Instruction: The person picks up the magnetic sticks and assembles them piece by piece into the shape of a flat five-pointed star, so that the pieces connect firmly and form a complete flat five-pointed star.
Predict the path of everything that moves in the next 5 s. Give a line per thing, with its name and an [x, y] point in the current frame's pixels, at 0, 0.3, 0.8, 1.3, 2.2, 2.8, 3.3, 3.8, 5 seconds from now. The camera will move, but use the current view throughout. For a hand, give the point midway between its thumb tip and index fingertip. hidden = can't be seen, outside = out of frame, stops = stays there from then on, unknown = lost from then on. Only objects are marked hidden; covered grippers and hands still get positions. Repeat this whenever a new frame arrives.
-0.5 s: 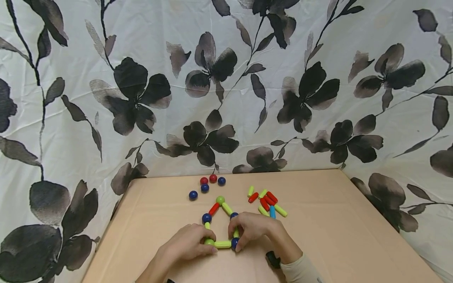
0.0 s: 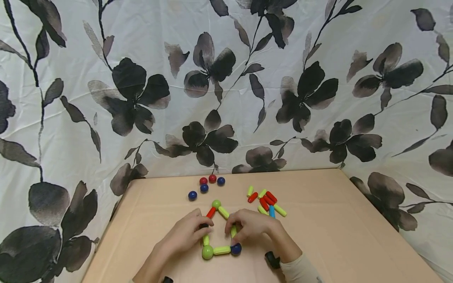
red magnetic stick: [253, 197] [252, 198] [252, 199] [250, 196] [230, 189] [225, 200] stops
right hand: [227, 239] [243, 198] [250, 204] [249, 199] [230, 189] [227, 200] [228, 202] [228, 202] [246, 188]

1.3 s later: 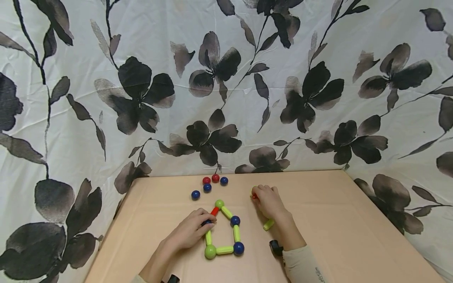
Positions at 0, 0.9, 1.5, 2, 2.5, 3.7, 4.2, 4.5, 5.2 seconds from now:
red magnetic stick: [253, 197] [233, 189] [229, 200] stops
lime green magnetic stick: [254, 190] [254, 190] [254, 190] [254, 190] [254, 190] [254, 190] [253, 194] [251, 197] [248, 203]
right hand: [252, 200] [233, 189] [230, 200] [231, 202] [231, 202] [249, 188] [247, 197] [247, 200] [243, 200]

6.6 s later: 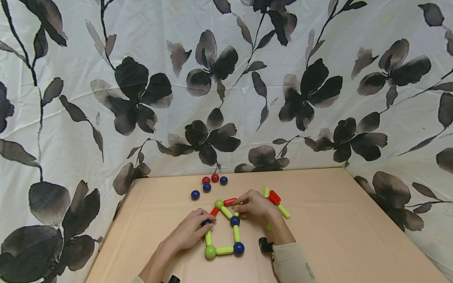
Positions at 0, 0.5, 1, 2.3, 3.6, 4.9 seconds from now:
dark blue magnetic ball: [195, 195] [195, 195] [195, 195] [199, 196] [240, 197] [240, 199]
right hand: [231, 210] [233, 209] [236, 189] [195, 201] [237, 198] [258, 210]

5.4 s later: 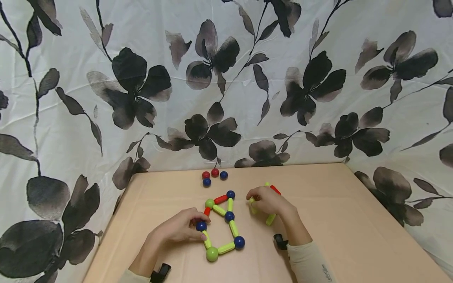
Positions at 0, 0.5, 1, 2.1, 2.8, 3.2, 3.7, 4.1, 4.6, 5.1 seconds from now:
red magnetic stick: [221, 200] [220, 199] [218, 201] [202, 203] [198, 212] stops
lime green magnetic stick: [231, 205] [230, 204] [228, 205] [213, 201] [209, 208] stops
dark blue magnetic ball: [231, 195] [229, 194] [226, 195] [206, 193] [200, 202] stops
lime green magnetic stick: [253, 206] [240, 210] [242, 210] [227, 200] [224, 205] stops
red magnetic stick: [269, 200] [269, 200] [269, 200] [269, 200] [269, 196] [266, 198] [256, 197] [245, 198] [239, 207] [238, 208]
left hand: [207, 231] [207, 234] [213, 241] [219, 241] [224, 251] [226, 251] stops
right hand: [248, 205] [241, 212] [241, 214] [257, 189] [264, 201] [260, 203] [252, 199] [240, 202] [233, 211] [233, 204]

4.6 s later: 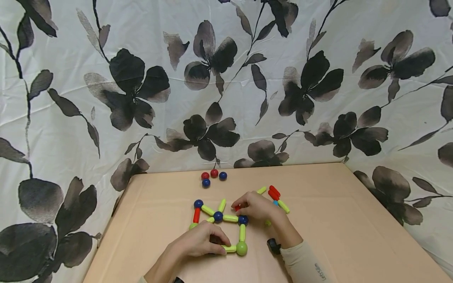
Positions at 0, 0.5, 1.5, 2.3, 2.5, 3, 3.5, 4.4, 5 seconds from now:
dark blue magnetic ball: [223, 176] [223, 176] [223, 176] [223, 176] [222, 175] [224, 180] [236, 188] [232, 197] [231, 198]
right hand: [232, 212] [232, 205] [222, 200] [223, 187] [219, 177] [218, 183] [230, 191] [229, 196] [229, 199]

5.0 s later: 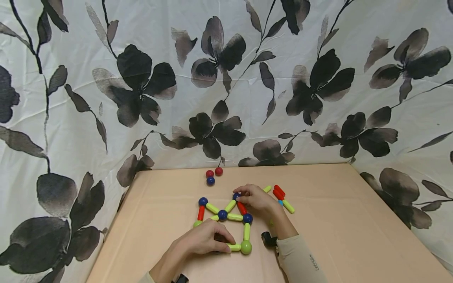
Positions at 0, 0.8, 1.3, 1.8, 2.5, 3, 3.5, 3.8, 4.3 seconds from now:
red magnetic stick: [201, 212] hidden hidden [201, 241] [214, 251] [219, 255] stops
lime green magnetic stick: [212, 208] hidden hidden hidden [208, 239] [211, 242] stops
dark blue magnetic ball: [203, 201] [202, 200] hidden hidden [199, 251] [204, 255] stops
lime green magnetic stick: [230, 205] [230, 206] [219, 204] [213, 206] [212, 216] [211, 223] stops
red magnetic stick: [241, 208] [240, 206] [229, 201] [222, 202] [211, 205] stops
dark blue magnetic ball: [236, 197] [237, 198] [218, 195] [211, 198] hidden hidden hidden hidden hidden
left hand: [231, 250] [222, 220] [219, 219] [218, 221] [219, 226] stops
right hand: [234, 197] [240, 221] [234, 204] [243, 218] [238, 206] [239, 206] [253, 188] [263, 184] [261, 195]

